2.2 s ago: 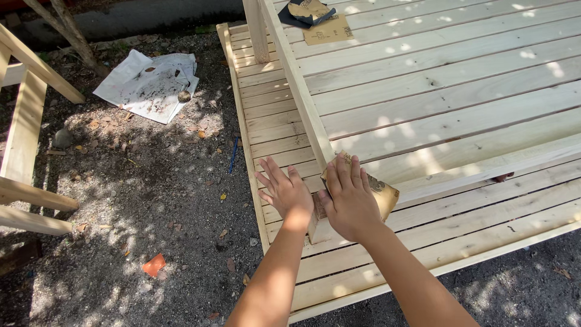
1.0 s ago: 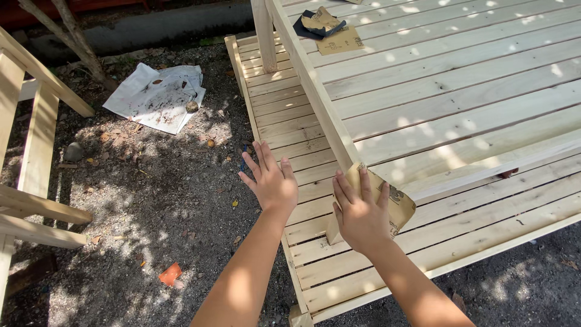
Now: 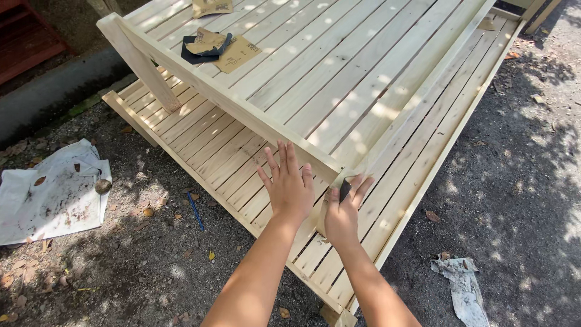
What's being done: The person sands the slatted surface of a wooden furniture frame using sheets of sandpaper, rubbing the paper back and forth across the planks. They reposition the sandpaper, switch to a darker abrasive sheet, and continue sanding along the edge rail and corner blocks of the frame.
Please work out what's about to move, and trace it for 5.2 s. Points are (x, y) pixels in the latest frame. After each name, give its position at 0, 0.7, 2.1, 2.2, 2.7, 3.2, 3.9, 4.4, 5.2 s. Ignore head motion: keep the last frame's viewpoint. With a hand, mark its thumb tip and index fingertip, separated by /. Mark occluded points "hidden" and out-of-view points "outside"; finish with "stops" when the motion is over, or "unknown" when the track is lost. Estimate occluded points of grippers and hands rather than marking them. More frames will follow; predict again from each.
tan-backed black sandpaper sheet: (346, 192) (373, 184) (355, 207) (349, 212) (359, 205) (361, 205) (358, 204) (350, 216) (368, 184)
left hand: (308, 167)/(288, 142) (344, 163)/(351, 138) (349, 158)/(354, 136) (349, 158)/(355, 137) (349, 159)/(354, 139) (350, 155)/(351, 133) stops
right hand: (340, 174)/(366, 163) (367, 174)/(390, 169) (354, 191)/(381, 189) (349, 192)/(380, 186) (353, 190)/(379, 180) (360, 185)/(384, 175) (354, 191)/(379, 180) (336, 201)/(362, 185) (364, 168)/(383, 160)

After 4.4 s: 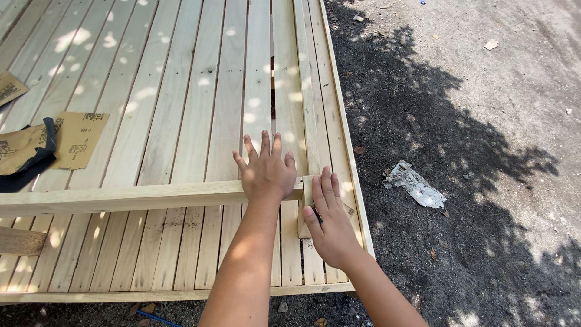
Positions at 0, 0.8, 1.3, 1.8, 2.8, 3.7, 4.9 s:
tan-backed black sandpaper sheet: (330, 211) (321, 170) (323, 181) (321, 191) (324, 212) (318, 195) (326, 172)
right hand: (308, 207)/(318, 175) (309, 159)/(317, 139) (309, 171)/(325, 147) (308, 181)/(320, 154) (311, 199)/(324, 169) (303, 182)/(316, 153) (311, 161)/(322, 140)

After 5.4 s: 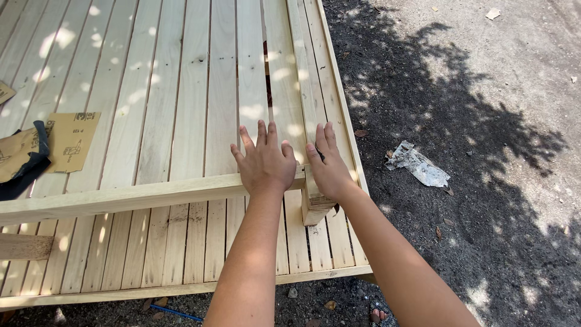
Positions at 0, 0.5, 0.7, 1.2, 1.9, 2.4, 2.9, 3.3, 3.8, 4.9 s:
tan-backed black sandpaper sheet: (322, 159) (321, 166) (338, 175) (323, 177) (320, 179) (334, 188) (327, 204) (333, 203) (328, 202) (338, 188)
right hand: (308, 147)/(320, 124) (307, 156)/(318, 132) (300, 180)/(309, 149) (310, 165)/(319, 140) (307, 169)/(319, 140) (305, 185)/(318, 152) (313, 189)/(322, 155) (320, 189)/(328, 157) (315, 188)/(326, 154) (323, 166)/(331, 143)

